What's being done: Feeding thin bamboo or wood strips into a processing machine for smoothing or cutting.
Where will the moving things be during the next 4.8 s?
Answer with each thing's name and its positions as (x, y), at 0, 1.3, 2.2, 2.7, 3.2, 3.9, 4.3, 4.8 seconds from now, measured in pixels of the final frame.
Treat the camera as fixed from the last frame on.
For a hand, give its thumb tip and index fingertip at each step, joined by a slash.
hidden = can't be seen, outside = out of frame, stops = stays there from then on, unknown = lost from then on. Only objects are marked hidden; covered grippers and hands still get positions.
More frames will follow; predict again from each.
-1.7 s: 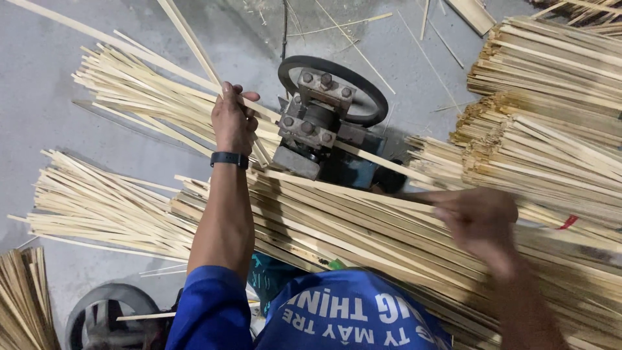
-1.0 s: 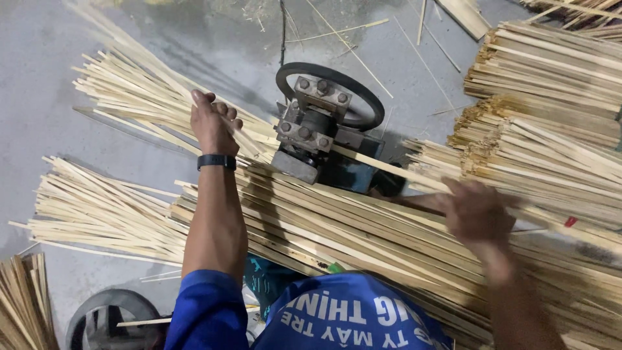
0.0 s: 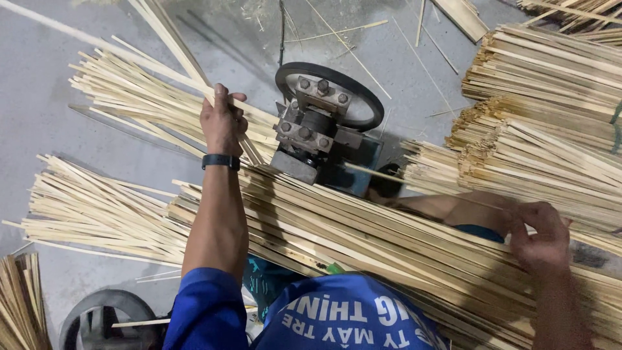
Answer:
bunch of pale bamboo strips: (175, 47) (184, 42) (136, 34) (166, 50) (189, 51) (185, 50) (185, 51) (147, 62)
thin bamboo strip: (496, 206) (265, 113) (122, 36) hidden hidden hidden hidden hidden
thin bamboo strip: hidden hidden (473, 219) (481, 204) (465, 197) (243, 106) (149, 57) hidden
thin bamboo strip: hidden hidden hidden hidden hidden hidden (429, 213) (476, 226)
left hand: (220, 85)/(226, 95) (232, 86)/(236, 96) (178, 62)/(194, 70) (225, 88)/(223, 104) (228, 83)/(237, 96) (230, 86)/(237, 97) (229, 85)/(234, 95) (194, 84)/(207, 95)
right hand: (507, 214)/(509, 213) (404, 224)/(413, 217) (511, 232)/(518, 229) (468, 205)/(468, 201) (414, 209)/(417, 199) (417, 195)/(430, 189) (399, 211)/(400, 208) (506, 231)/(509, 236)

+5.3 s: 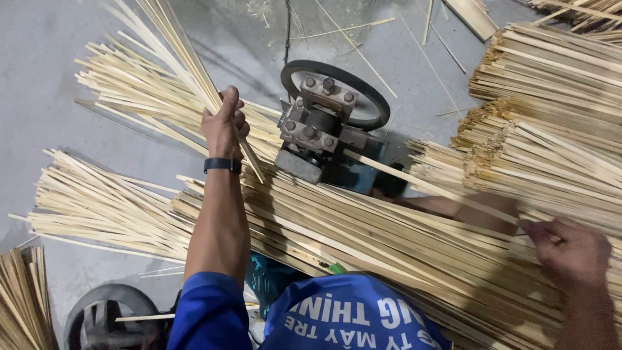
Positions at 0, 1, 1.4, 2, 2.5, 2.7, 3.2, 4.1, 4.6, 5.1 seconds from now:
bunch of pale bamboo strips: (183, 53) (203, 53) (161, 49) (190, 52) (196, 50) (179, 47) (164, 59) (182, 48) (164, 61) (200, 52)
thin bamboo strip: (496, 213) (208, 80) (99, 48) hidden hidden hidden hidden hidden hidden hidden
thin bamboo strip: hidden (467, 227) (498, 212) (358, 148) (202, 76) (156, 58) hidden hidden hidden hidden
thin bamboo strip: hidden hidden hidden hidden (471, 222) (492, 216) (487, 207) (157, 63) hidden hidden
thin bamboo strip: hidden hidden hidden hidden hidden hidden hidden (487, 233) (481, 202) (278, 119)
left hand: (232, 88)/(231, 96) (234, 77)/(238, 92) (189, 72)/(208, 83) (230, 83)/(233, 96) (234, 80)/(237, 92) (218, 80)/(222, 91) (212, 84)/(216, 98) (220, 80)/(223, 90) (213, 87)/(218, 100) (240, 87)/(240, 95)
right hand: (524, 229)/(527, 226) (465, 223)/(463, 218) (530, 223)/(533, 232) (397, 214)/(400, 208) (503, 226)/(502, 225) (536, 234)/(534, 234) (439, 200)/(440, 193) (518, 239)/(525, 239) (468, 205)/(471, 194) (403, 216)/(404, 210)

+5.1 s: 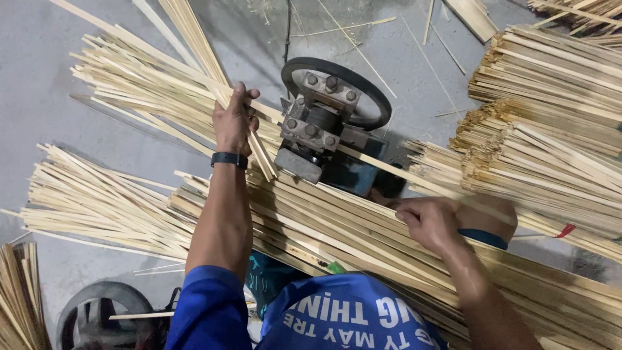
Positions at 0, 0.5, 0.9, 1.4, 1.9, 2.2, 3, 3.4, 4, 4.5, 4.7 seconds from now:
bunch of pale bamboo strips: (199, 47) (192, 46) (159, 54) (199, 47) (203, 46) (175, 48) (92, 228) (99, 206) (99, 206) hidden hidden
thin bamboo strip: (277, 117) (163, 55) hidden hidden hidden hidden hidden hidden hidden hidden hidden
thin bamboo strip: hidden (482, 229) (486, 211) (351, 153) (155, 55) (132, 66) hidden hidden hidden hidden hidden
thin bamboo strip: hidden hidden hidden hidden hidden hidden hidden hidden hidden (490, 216) (478, 211)
left hand: (240, 83)/(239, 92) (234, 78)/(232, 86) (210, 81)/(212, 91) (246, 85)/(245, 91) (247, 85)/(245, 90) (217, 79)/(218, 88) (142, 218)/(141, 229) (185, 219)/(165, 237) (182, 183)/(162, 177) (246, 137)/(240, 131) (241, 116)/(236, 112)
right hand: (400, 217)/(401, 210) (514, 234)/(522, 237) (517, 227)/(524, 230) (405, 219)/(406, 211) (413, 224)/(414, 221) (438, 217)/(440, 215) (429, 216)/(420, 202) (407, 212)/(407, 206) (423, 220)/(421, 216) (534, 239)/(540, 234) (511, 231)/(514, 225)

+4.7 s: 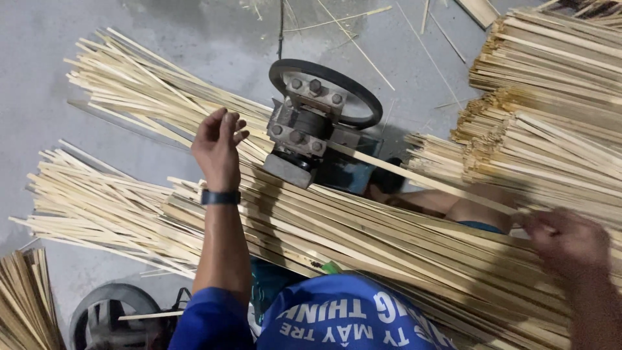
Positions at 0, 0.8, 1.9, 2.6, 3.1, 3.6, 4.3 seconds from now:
bunch of pale bamboo strips: hidden hidden hidden (152, 51) (155, 64) (190, 52) (182, 50)
thin bamboo strip: (481, 200) (270, 105) (188, 55) hidden hidden hidden hidden
thin bamboo strip: hidden hidden (360, 140) (133, 57) hidden hidden hidden
thin bamboo strip: hidden hidden hidden (468, 209) (487, 193) (389, 160) (145, 61)
left hand: (230, 115)/(226, 111) (222, 76)/(231, 74) (218, 73)/(232, 78) (186, 72)/(204, 74) (192, 81)/(208, 91) (219, 76)/(230, 85) (209, 76)/(222, 84)
right hand: (516, 220)/(519, 214) (421, 206)/(421, 210) (401, 197)/(402, 192) (513, 225)/(514, 221) (522, 213)/(538, 207) (398, 203)/(400, 196) (539, 216)/(540, 216)

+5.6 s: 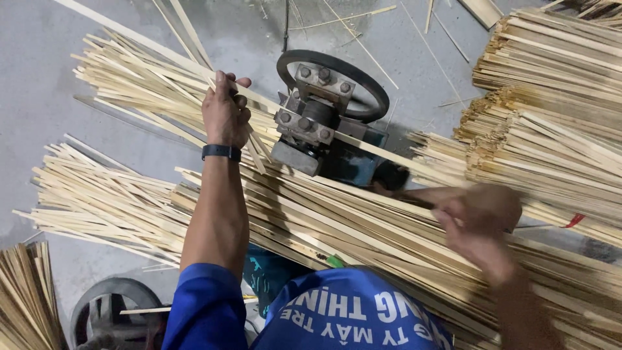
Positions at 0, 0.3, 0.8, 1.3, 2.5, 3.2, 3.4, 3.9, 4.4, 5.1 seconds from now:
bunch of pale bamboo strips: (192, 44) (183, 43) (144, 46) (186, 46) (164, 50) (191, 44) (188, 45) (149, 44) (173, 47) (194, 52)
thin bamboo strip: (258, 99) (159, 52) hidden hidden hidden hidden hidden hidden hidden hidden
thin bamboo strip: hidden (496, 209) (476, 198) (265, 108) hidden hidden hidden hidden hidden hidden
thin bamboo strip: hidden hidden hidden (437, 210) (458, 188) (269, 111) (177, 72) hidden hidden hidden
thin bamboo strip: hidden hidden hidden hidden (497, 236) (480, 222) (500, 209) (467, 193) (267, 111) (153, 57)
left hand: (218, 71)/(230, 80) (209, 70)/(221, 77) (186, 76)/(204, 88) (225, 74)/(225, 89) (206, 79)/(213, 94) (228, 77)/(230, 90) (228, 78)/(228, 88) (198, 76)/(212, 86) (220, 82)/(223, 93) (230, 75)/(233, 88)
right hand: (439, 210)/(437, 216) (548, 228)/(546, 225) (440, 190)/(447, 178) (397, 204)/(401, 198) (519, 213)/(520, 214) (448, 207)/(447, 206) (453, 190)/(450, 188) (383, 174)/(388, 159) (402, 207)/(404, 202) (416, 212)/(420, 207)

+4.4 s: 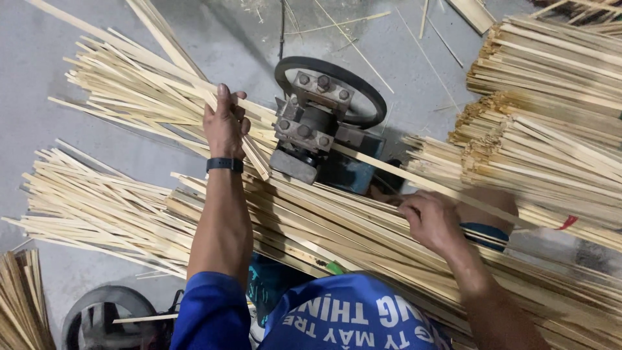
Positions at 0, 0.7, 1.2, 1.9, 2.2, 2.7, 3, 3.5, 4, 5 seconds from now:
bunch of pale bamboo strips: (175, 51) (196, 56) (172, 65) (182, 64) (200, 73) (190, 65) (154, 62) (167, 61) (181, 64) (167, 65)
thin bamboo strip: (267, 116) (155, 61) hidden hidden hidden hidden hidden hidden hidden hidden
thin bamboo strip: hidden (432, 218) (493, 221) (473, 211) (345, 157) (197, 85) (146, 76) hidden hidden hidden
thin bamboo strip: hidden hidden (426, 227) (426, 227) (427, 232) (482, 218) (473, 201) (355, 159) (219, 98) hidden
thin bamboo strip: hidden hidden hidden hidden hidden hidden hidden hidden (427, 229) (403, 173)
left hand: (222, 86)/(224, 97) (232, 79)/(234, 92) (206, 84)/(220, 88) (223, 87)/(225, 94) (225, 85)/(228, 95) (213, 82)/(222, 87) (175, 77)/(194, 83) (195, 78)/(203, 87) (207, 78)/(211, 86) (203, 81)/(205, 90)
right hand: (401, 212)/(402, 207) (415, 217)/(418, 212) (545, 238)/(550, 242) (471, 215)/(474, 206) (375, 219)/(379, 208) (485, 227)/(484, 216) (461, 204)/(465, 191) (369, 221)/(374, 208) (407, 231)/(413, 223) (402, 200)/(405, 191)

